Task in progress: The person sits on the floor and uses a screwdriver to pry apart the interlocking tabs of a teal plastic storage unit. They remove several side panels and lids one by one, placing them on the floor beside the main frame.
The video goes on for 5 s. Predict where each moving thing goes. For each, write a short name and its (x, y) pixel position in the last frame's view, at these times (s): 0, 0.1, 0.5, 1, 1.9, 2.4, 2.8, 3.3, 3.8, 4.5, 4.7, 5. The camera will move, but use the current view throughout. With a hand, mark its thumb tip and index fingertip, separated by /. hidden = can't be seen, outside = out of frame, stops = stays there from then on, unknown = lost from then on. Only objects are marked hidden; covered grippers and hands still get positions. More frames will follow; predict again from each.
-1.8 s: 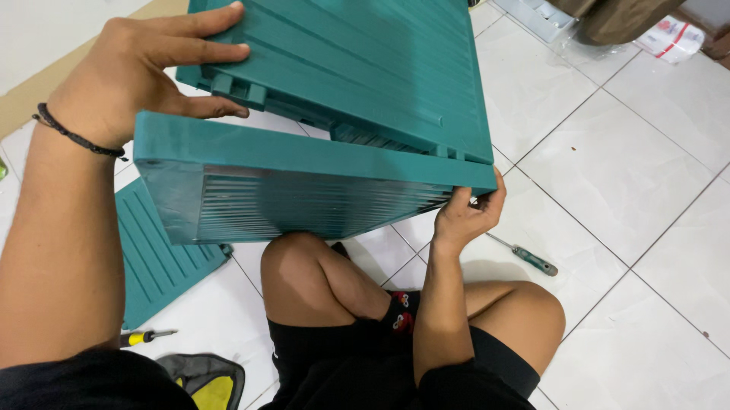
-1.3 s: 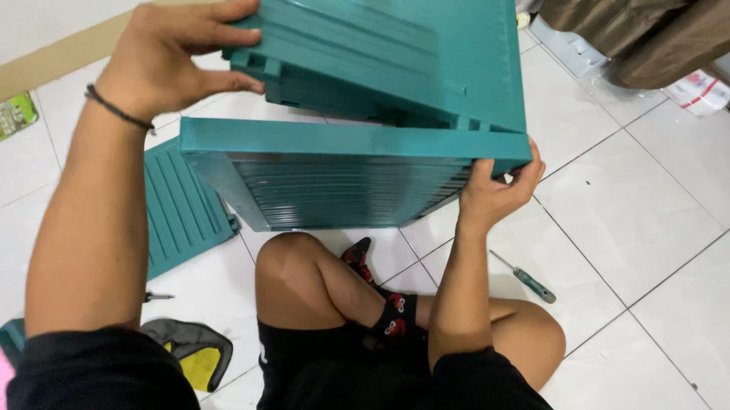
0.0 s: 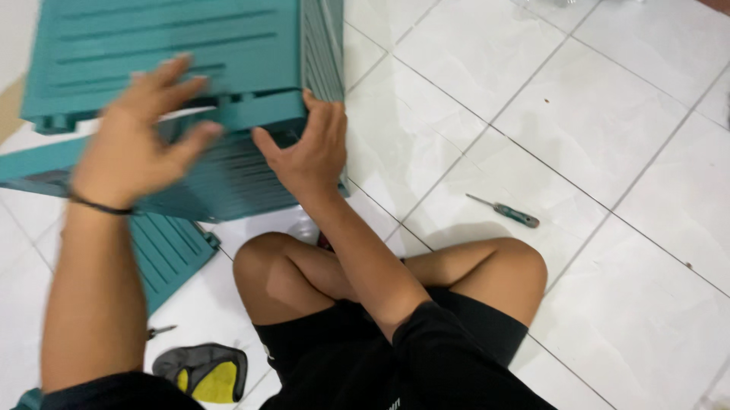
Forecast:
large teal plastic lid panel: (194, 171) (143, 164) (190, 160) (181, 164) (153, 153) (151, 151) (156, 152) (165, 146) (164, 145) (174, 146) (177, 142) (182, 137)
green-handled screwdriver: (506, 211) (506, 211) (505, 206) (450, 180) (332, 140) (327, 141) (321, 161) (353, 164) (341, 153) (339, 161) (354, 172) (349, 169)
teal plastic storage unit: (228, 46) (294, 72) stops
left hand: (209, 134)/(193, 87) (277, 148)/(254, 87) (298, 135)/(274, 105) (264, 123)/(244, 120) (231, 133)/(242, 133) (233, 143)/(249, 135) (242, 149)/(263, 139) (243, 153)/(258, 148) (246, 152)/(261, 149) (287, 156)/(265, 132) (298, 158)/(273, 134) (294, 161)/(278, 137)
right hand: (258, 134)/(301, 97) (278, 144)/(302, 106) (495, 206)/(504, 183) (460, 197)/(452, 178) (347, 163)/(334, 141) (337, 160)/(330, 143) (340, 187)/(332, 159) (361, 171)/(358, 164) (348, 162)/(344, 157) (345, 170)/(340, 164) (359, 179)/(355, 176) (353, 177)/(350, 174)

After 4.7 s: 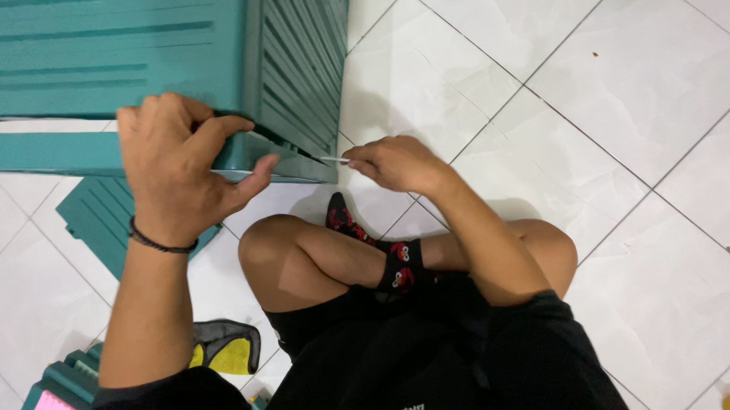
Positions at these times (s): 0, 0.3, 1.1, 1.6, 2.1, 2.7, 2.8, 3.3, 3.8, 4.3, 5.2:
green-handled screwdriver: (346, 161) (338, 156) (331, 168) (337, 165) (329, 170) (315, 171) (308, 171) (318, 171) (327, 172) (334, 180) (324, 172)
left hand: (275, 156)/(240, 130) (271, 159)/(247, 133) (255, 153)/(247, 114) (249, 157)/(253, 117) (250, 157)/(252, 118) (230, 164)/(241, 149) (235, 160)/(241, 156) (244, 170)/(243, 172) (236, 161)/(235, 158) (225, 161)/(207, 154) (235, 155)/(208, 170)
right hand: (352, 165)/(347, 160) (344, 161)/(341, 156) (336, 171)/(333, 166) (344, 169)/(340, 164) (335, 173)/(332, 169) (325, 176)/(323, 173) (324, 177)/(318, 172) (321, 171)/(323, 172) (331, 176)/(330, 174) (338, 185)/(338, 186) (330, 174)/(329, 174)

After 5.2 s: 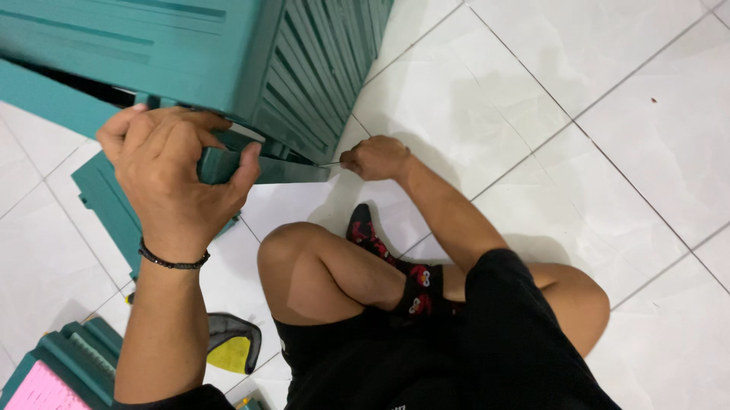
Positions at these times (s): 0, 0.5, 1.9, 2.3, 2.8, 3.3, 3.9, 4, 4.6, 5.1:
large teal plastic lid panel: (108, 125) (87, 131) (32, 164) (25, 178) (49, 219) (21, 239) (35, 262) (33, 263) (32, 281) (11, 217)
green-handled screwdriver: (340, 163) (354, 183) (349, 192) (427, 189) (434, 193) (435, 192) (425, 186) (425, 188) (420, 191) (450, 213)
left hand: (243, 146)/(212, 162) (242, 144)/(207, 162) (221, 159)/(192, 177) (195, 178)/(163, 208) outside outside outside (2, 379)/(7, 375) outside/(36, 394) (19, 334)/(11, 319)
right hand: (346, 166)/(346, 165) (353, 187)/(353, 185) (348, 198)/(342, 198) (423, 196)/(420, 189) (429, 204)/(432, 201) (429, 202)/(432, 201) (423, 201)/(430, 189) (424, 202)/(431, 187) (420, 196)/(431, 176) (339, 197)/(333, 163)

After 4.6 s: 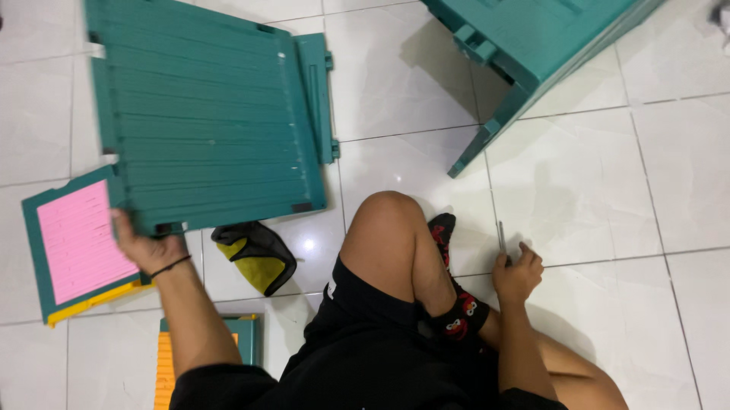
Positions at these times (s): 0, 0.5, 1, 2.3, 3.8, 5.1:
large teal plastic lid panel: (203, 116) (267, 59) (604, 92) outside outside outside
green-handled screwdriver: (504, 251) (562, 294) (562, 294) hidden hidden (557, 255)
left hand: (115, 214)/(120, 200) (176, 152)/(169, 134) unknown
right hand: (502, 254)/(523, 245) (510, 223)/(526, 194) outside outside (614, 175)/(657, 157) (550, 267)/(582, 261)

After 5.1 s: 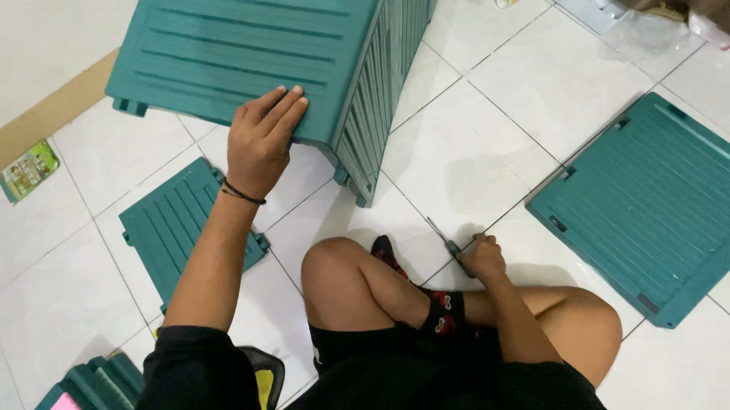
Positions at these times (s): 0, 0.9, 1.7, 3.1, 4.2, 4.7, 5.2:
green-handled screwdriver: (452, 247) (446, 153) (214, 108) (331, 114) (337, 40) (321, 2) outside
teal plastic storage unit: (331, 68) (331, 68) (280, 9) (353, 20) outside stops
teal ribbed side panel with tabs: (245, 57) (245, 57) (207, 12) (210, 45) (194, 47) stops
left hand: (285, 116)/(302, 97) (255, 295)/(239, 270) (267, 339)/(257, 319) (177, 116)/(180, 118) (156, 133)/(164, 134) (165, 126)/(172, 130) (170, 129)/(175, 131)
right hand: (456, 257)/(476, 238) (427, 173)/(441, 163) (237, 136)/(214, 79) (340, 137)/(326, 106) (345, 62)/(335, 32) (334, 14)/outside outside

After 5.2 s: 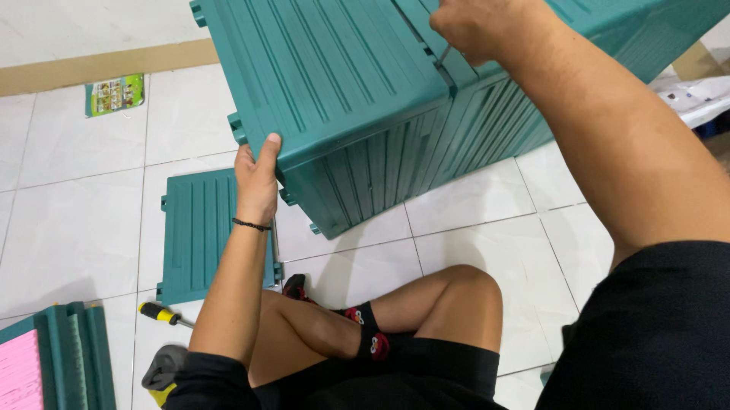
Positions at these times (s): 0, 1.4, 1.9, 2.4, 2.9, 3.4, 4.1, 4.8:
green-handled screwdriver: (446, 52) hidden outside outside outside outside outside outside
teal ribbed side panel with tabs: (331, 68) (320, 49) (315, 35) (295, 38) (278, 58) (290, 46) (295, 46) (285, 47)
left hand: (272, 137)/(274, 138) (267, 135)/(271, 133) (264, 137)/(267, 134) (221, 128)/(225, 120) (181, 114)/(177, 109) (233, 49)/(206, 74) (233, 51)/(207, 72) (199, 47)/(190, 68)

